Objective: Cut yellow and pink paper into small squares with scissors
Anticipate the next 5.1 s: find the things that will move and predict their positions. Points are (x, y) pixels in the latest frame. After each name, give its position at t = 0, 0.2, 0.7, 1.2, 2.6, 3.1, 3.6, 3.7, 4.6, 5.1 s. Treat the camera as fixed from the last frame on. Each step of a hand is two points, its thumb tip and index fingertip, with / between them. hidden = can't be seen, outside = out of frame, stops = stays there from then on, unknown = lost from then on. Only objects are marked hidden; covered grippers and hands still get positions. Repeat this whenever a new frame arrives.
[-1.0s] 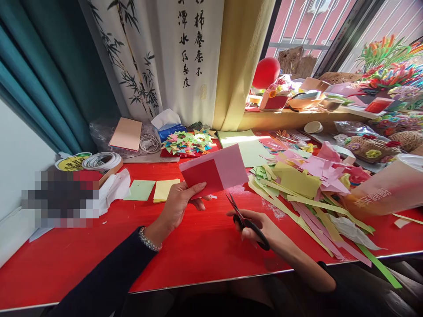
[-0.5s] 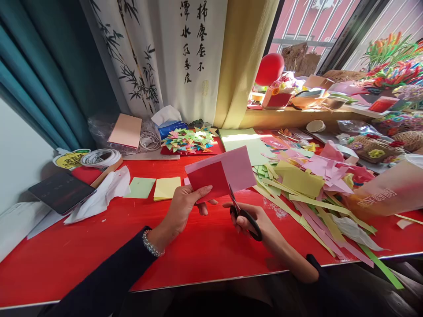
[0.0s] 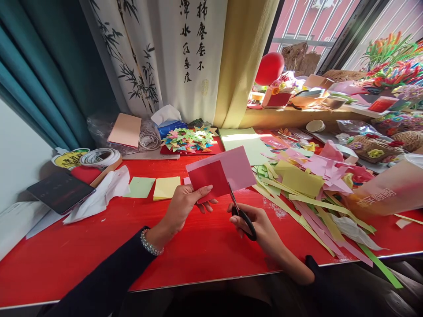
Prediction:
black-handled scissors: (238, 211) (239, 212) (237, 209) (237, 208) (241, 202) (241, 203) (244, 202) (246, 203) (255, 190) (250, 220)
red paper square template: (209, 181) (212, 183) (212, 185) (212, 185) (218, 192) (220, 195) (223, 200) (222, 200) (216, 189) (204, 177)
pink paper sheet: (231, 168) (233, 172) (234, 174) (234, 175) (236, 176) (219, 177) (222, 182) (222, 182) (233, 179) (223, 170)
left hand: (213, 186)/(214, 197) (214, 188)/(215, 200) (217, 190)/(215, 207) (217, 191)/(214, 211) (221, 197)/(217, 219) (223, 202)/(218, 221) (226, 206)/(219, 224) (225, 207)/(217, 222) (223, 198)/(224, 201) (211, 186)/(214, 191)
right hand: (229, 217)/(230, 216) (230, 214)/(228, 213) (228, 211)/(226, 211) (227, 208)/(228, 215) (229, 202)/(238, 216) (229, 201)/(241, 215) (234, 203)/(245, 218) (239, 202)/(246, 218) (235, 188)/(246, 185) (238, 226)/(230, 200)

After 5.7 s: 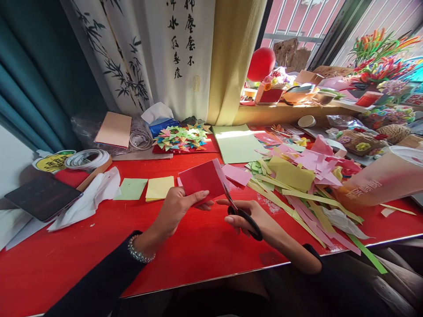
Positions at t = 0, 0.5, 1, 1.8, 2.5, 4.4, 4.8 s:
black-handled scissors: (237, 211) (235, 210) (235, 210) (235, 207) (236, 206) (290, 177) (249, 218)
red paper square template: (202, 180) (201, 181) (204, 184) (207, 190) (211, 194) (216, 213) (211, 192)
left hand: (210, 191)/(211, 200) (210, 191)/(210, 203) (211, 196)/(208, 212) (214, 200)/(207, 218) (217, 204)/(207, 223) (223, 222)/(212, 234) (217, 200)/(211, 215)
right hand: (224, 219)/(217, 203) (223, 214)/(225, 219) (220, 211)/(232, 223) (220, 208)/(233, 220) (222, 205)/(229, 181) (274, 182)/(276, 163) (249, 209)/(244, 204)

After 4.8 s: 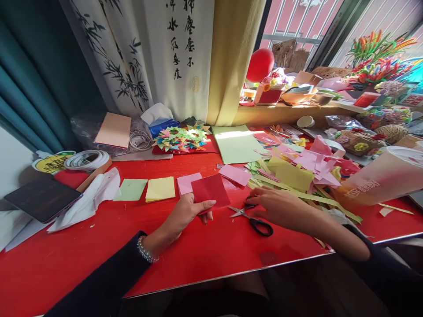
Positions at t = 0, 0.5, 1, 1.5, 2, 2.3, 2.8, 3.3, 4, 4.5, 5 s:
red paper square template: (211, 192) (217, 191) (225, 206) (216, 227) stops
pink paper sheet: hidden (200, 195) (191, 179) hidden hidden hidden hidden hidden hidden hidden hidden
stack of pink paper squares: (187, 183) (187, 183) (187, 183) (192, 187) (191, 185) (196, 167) (195, 175) (193, 168) (190, 161) stops
stack of yellow paper squares: (161, 188) (161, 188) (161, 188) (161, 188) (161, 188) (161, 188) (161, 188) (158, 190) (157, 190) (163, 185) (167, 171)
left hand: (217, 200)/(211, 215) (209, 190)/(203, 195) (189, 176)/(187, 180) (187, 184)/(182, 177) (188, 183)/(181, 176) (190, 175)/(189, 171) (187, 181)/(190, 175) (159, 191)/(155, 182) (163, 189)/(158, 185) (158, 192)/(154, 181) (170, 176)/(169, 160)
right hand: (249, 209)/(244, 204) (226, 190)/(231, 196) (236, 201)/(241, 209) (204, 180)/(205, 187) (200, 184)/(204, 184) (207, 169)/(209, 172) (208, 176)/(205, 180) unknown

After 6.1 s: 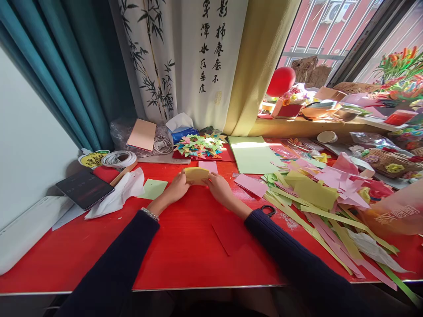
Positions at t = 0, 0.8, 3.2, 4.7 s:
pink paper offcut: (251, 185) (260, 184) (293, 174) hidden
stack of yellow paper squares: (196, 176) hidden (187, 167) (187, 167)
right hand: (205, 179)/(204, 183) (250, 176)/(255, 186) (277, 173)/(275, 167) (282, 171)/(282, 175)

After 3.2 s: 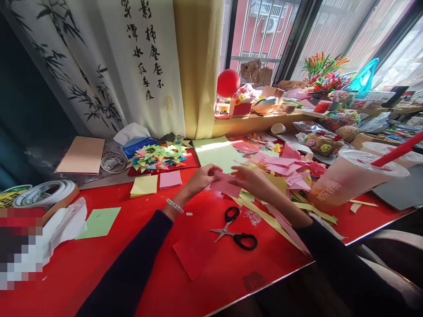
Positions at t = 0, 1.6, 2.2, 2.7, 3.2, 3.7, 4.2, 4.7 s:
left hand: (222, 178)/(222, 173) (216, 172)/(222, 164) (206, 163)/(214, 156) (211, 162)/(211, 160) (212, 168)/(215, 169) (215, 173)/(217, 172) stops
right hand: (232, 175)/(231, 169) (240, 171)/(242, 173) (235, 164)/(236, 168) (222, 165)/(220, 166) (223, 169)/(221, 172) (223, 157)/(223, 154) (232, 159)/(233, 155) (264, 135)/(264, 132)

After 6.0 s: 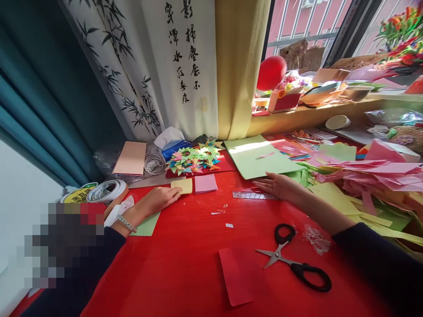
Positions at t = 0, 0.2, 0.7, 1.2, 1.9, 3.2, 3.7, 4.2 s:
left hand: (179, 196)/(183, 191) (176, 186)/(178, 188) (174, 182)/(174, 185) (176, 185)/(178, 187) (149, 220)/(148, 211) (241, 168)/(253, 165) (251, 173)/(249, 175) (245, 166)/(243, 165)
right hand: (265, 175)/(257, 174) (264, 176)/(256, 176) (262, 175)/(256, 176) (262, 177)/(254, 177) (253, 187)/(247, 188) (278, 148)/(278, 145) unknown

